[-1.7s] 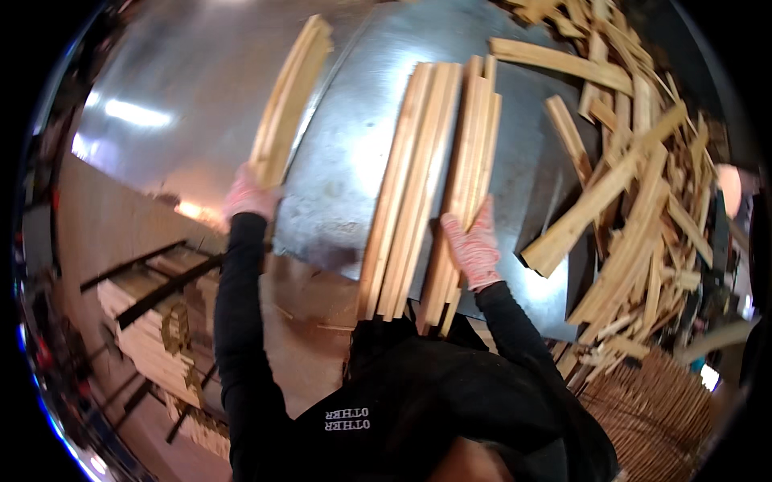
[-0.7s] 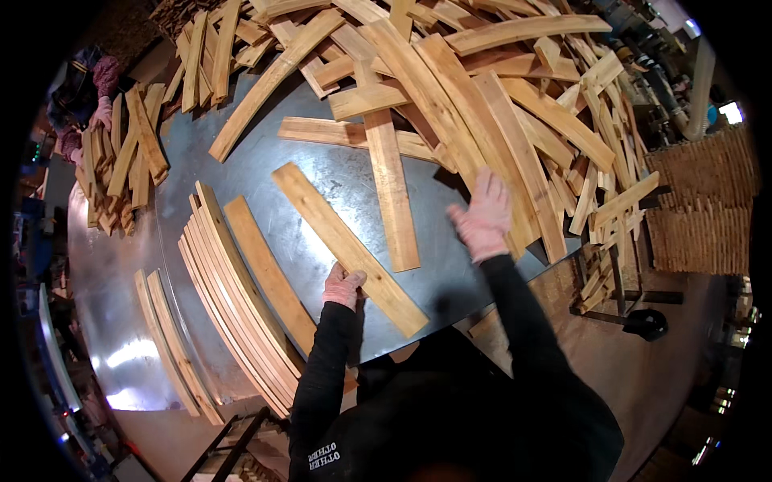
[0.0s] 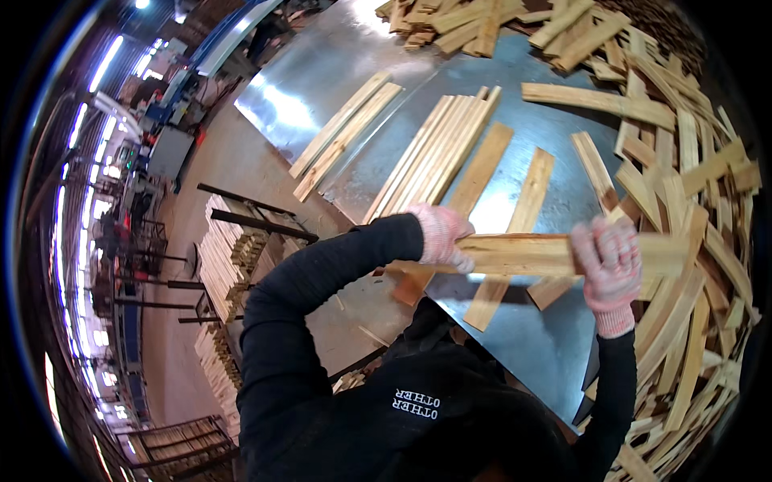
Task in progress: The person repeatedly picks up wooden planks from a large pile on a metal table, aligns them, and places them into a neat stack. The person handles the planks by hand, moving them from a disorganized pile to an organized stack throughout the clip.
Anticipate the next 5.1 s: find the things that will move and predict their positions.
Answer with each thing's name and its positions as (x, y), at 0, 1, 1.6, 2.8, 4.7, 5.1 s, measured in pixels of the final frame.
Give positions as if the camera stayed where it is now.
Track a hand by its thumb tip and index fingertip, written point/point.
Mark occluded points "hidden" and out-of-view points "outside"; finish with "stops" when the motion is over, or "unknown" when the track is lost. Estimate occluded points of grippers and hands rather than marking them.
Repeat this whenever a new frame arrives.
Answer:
small bunch of curved planks: (343, 133) (343, 133) (350, 115) (340, 135) stops
knotty wooden plank: (516, 231) (516, 231) (516, 231) (478, 200) (488, 201) (472, 207)
long curved wooden planks: (537, 254) (351, 145) (353, 116) hidden hidden hidden
bunch of reddish planks: hidden hidden hidden (651, 205) (561, 259) (485, 213)
left hand: (474, 265)/(466, 232) (330, 165)/(333, 152) (329, 165)/(315, 140) (453, 243)/(433, 206) (475, 251)/(452, 205) (455, 241)/(433, 221)
right hand: (593, 254)/(592, 227) (348, 144)/(375, 151) (421, 153)/(445, 136) (450, 268)/(476, 255) (544, 299)/(532, 287) (463, 237)/(483, 229)

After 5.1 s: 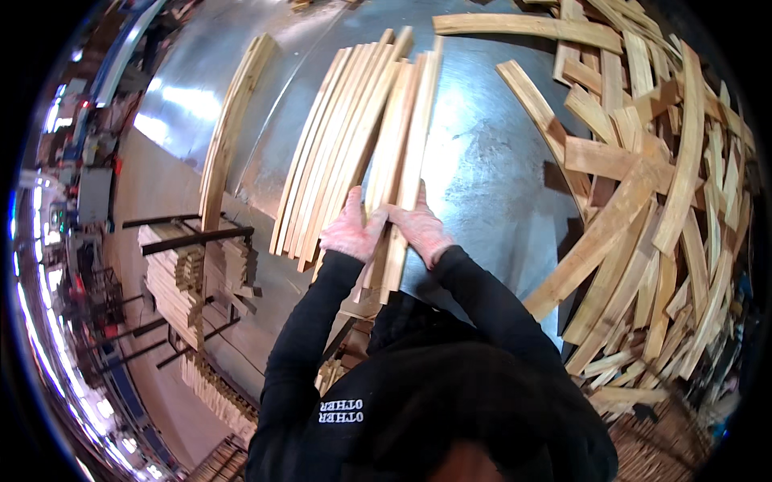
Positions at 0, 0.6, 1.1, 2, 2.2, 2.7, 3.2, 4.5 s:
bunch of reddish planks: (409, 169) (377, 170) (377, 170) (377, 170) (377, 170) (377, 170) (377, 170) hidden
slim wooden plank: hidden (552, 191) (523, 229) (474, 234) (462, 228) (466, 213) (471, 204) (374, 213)
broad tan plank: (685, 147) (685, 147) (622, 175) (499, 237) (481, 221) (480, 218) (500, 211) (445, 179)
pinkish wooden plank: hidden (679, 311) (679, 311) (624, 275) (631, 295) (501, 235) (514, 224) (455, 178)
left hand: (381, 213)/(352, 195) (503, 269)/(505, 244) (524, 192)/(502, 190) (494, 214)/(486, 203) (477, 195)/(468, 185) (454, 167)/(456, 157) (485, 178)/(466, 174) (363, 252)/(398, 234)
right hand: (389, 205)/(411, 187) (555, 222)/(604, 201) (597, 266)/(627, 238) (581, 291)/(619, 271) (571, 306)/(606, 266) (463, 269)/(493, 215) (486, 237)/(487, 217) (450, 189)/(449, 189)

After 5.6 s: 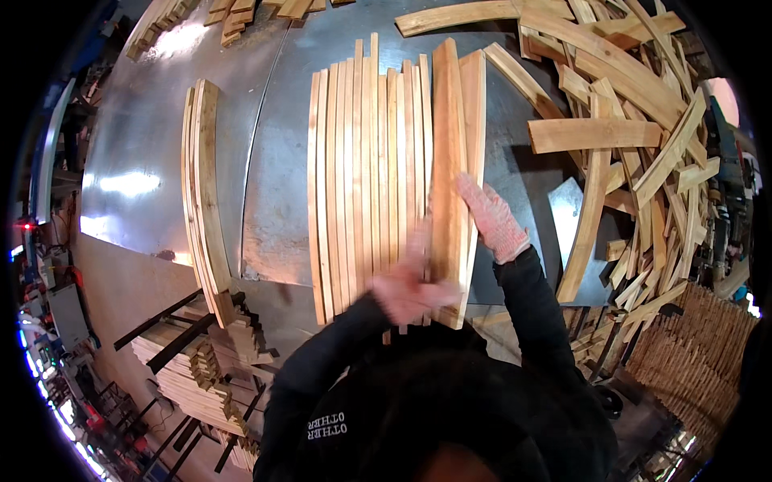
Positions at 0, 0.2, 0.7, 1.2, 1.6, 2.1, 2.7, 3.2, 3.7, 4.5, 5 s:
broad tan plank: (448, 181) (469, 158) (465, 181) (512, 203) (500, 199) (308, 77) outside outside stops
pinkish wooden plank: (472, 181) (498, 187) (421, 182) (425, 184) (425, 184) (425, 184) (425, 184) hidden hidden hidden hidden
wide golden plank: (594, 199) (594, 199) (594, 199) (572, 233) (506, 195) (314, 77) outside hidden hidden hidden hidden
reddish brown plank: (595, 134) (595, 134) (595, 134) (595, 134) (595, 134) (595, 134) (595, 134) (561, 132) (587, 159) hidden hidden
flat golden plank: hidden hidden hidden hidden hidden hidden hidden hidden hidden (552, 217) (511, 215)
pale curved plank: hidden hidden hidden hidden hidden hidden hidden hidden (629, 165) (629, 165) (613, 132)
left hand: (430, 274)/(402, 217) (472, 256)/(473, 231) (426, 300)/(427, 267) (485, 285)/(480, 270) (494, 297)/(485, 268) (328, 182)/(321, 172) (288, 49)/(273, 53) (455, 214)/(455, 191) (553, 218)/(541, 179) (498, 220)/(486, 189) (517, 240)/(510, 223)
right hand: (472, 209)/(456, 179) (500, 203)/(489, 177) (436, 197)/(449, 198) (569, 238)/(536, 206) (498, 208)/(501, 193) (555, 188)/(558, 166) (508, 192)/(512, 171) (577, 159)/(577, 118) (566, 222)/(602, 174) (567, 244)/(553, 223) (623, 191)/(631, 177)

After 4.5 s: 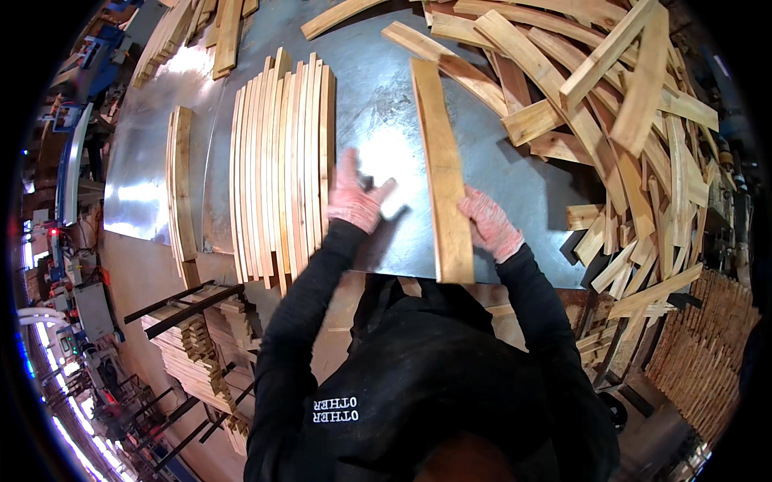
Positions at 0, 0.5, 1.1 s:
flat golden plank: (443, 169) (405, 177) hidden
pale curved plank: (561, 96) (529, 65) (462, 80)
left hand: (380, 182)/(359, 155) (411, 202)/(411, 187) (385, 11)/(368, 4)
right hand: (464, 196)/(454, 178) (565, 132)/(573, 114) (457, 163)/(476, 137)

